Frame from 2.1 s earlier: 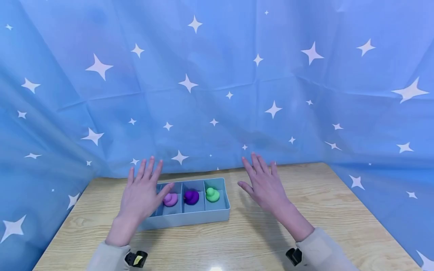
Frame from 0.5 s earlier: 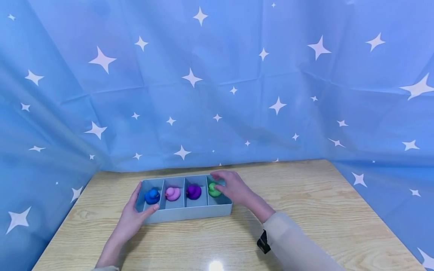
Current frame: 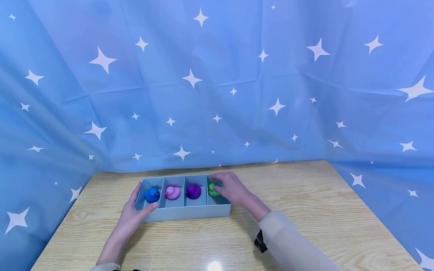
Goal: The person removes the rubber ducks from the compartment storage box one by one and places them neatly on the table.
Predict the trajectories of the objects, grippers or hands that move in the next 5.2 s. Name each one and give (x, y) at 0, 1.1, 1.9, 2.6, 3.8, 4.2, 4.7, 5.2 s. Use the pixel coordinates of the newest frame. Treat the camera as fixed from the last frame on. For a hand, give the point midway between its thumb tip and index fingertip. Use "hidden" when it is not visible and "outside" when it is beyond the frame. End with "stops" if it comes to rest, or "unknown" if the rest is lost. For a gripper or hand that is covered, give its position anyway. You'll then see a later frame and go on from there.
green rubber duck: (214, 190) (213, 191) (215, 185) (231, 177) (243, 195) stops
right hand: (216, 183) (215, 189) (218, 183) (235, 175) (249, 196) stops

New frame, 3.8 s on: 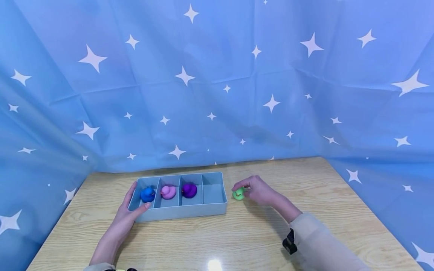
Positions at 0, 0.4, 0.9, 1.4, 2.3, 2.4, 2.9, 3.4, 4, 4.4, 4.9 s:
right hand: (245, 194) (246, 194) (242, 190) (244, 191) (201, 183) (196, 183) (188, 183) (187, 188) stops

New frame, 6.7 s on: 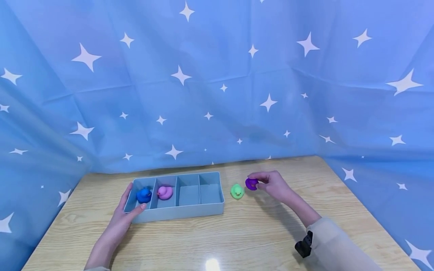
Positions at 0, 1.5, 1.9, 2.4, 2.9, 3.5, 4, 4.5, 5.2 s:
right hand: (258, 182) (263, 189) (263, 188) (250, 177) (219, 175) (187, 179) (164, 185) (162, 188) (163, 191)

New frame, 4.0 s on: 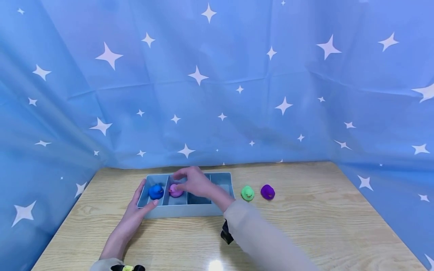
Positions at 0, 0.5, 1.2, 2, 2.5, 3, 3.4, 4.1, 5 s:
pink rubber duck: (176, 190) (176, 190) (174, 191) (174, 195) (174, 196) (174, 195) (177, 188) (192, 179) (265, 174)
right hand: (176, 183) (175, 186) (175, 189) (174, 194) (174, 195) (174, 192) (178, 186) (194, 180) (271, 173)

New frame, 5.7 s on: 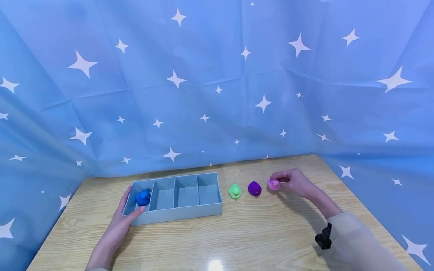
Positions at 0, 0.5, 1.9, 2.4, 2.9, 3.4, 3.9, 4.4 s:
right hand: (279, 182) (279, 184) (256, 170) (188, 174) (147, 186) (143, 192) (143, 194) (144, 195)

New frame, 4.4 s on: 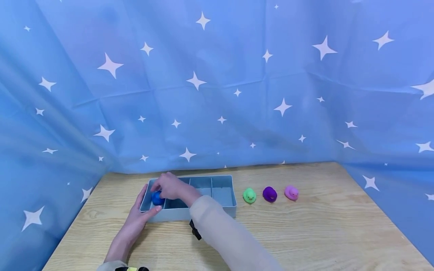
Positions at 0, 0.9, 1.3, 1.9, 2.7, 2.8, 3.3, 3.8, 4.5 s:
blue rubber duck: (157, 197) (156, 200) (155, 198) (168, 180) (266, 169) (275, 172) (302, 181) (312, 189) hidden
right hand: (160, 194) (158, 198) (158, 194) (173, 178) (273, 167) (282, 169) (309, 179) (319, 187) unknown

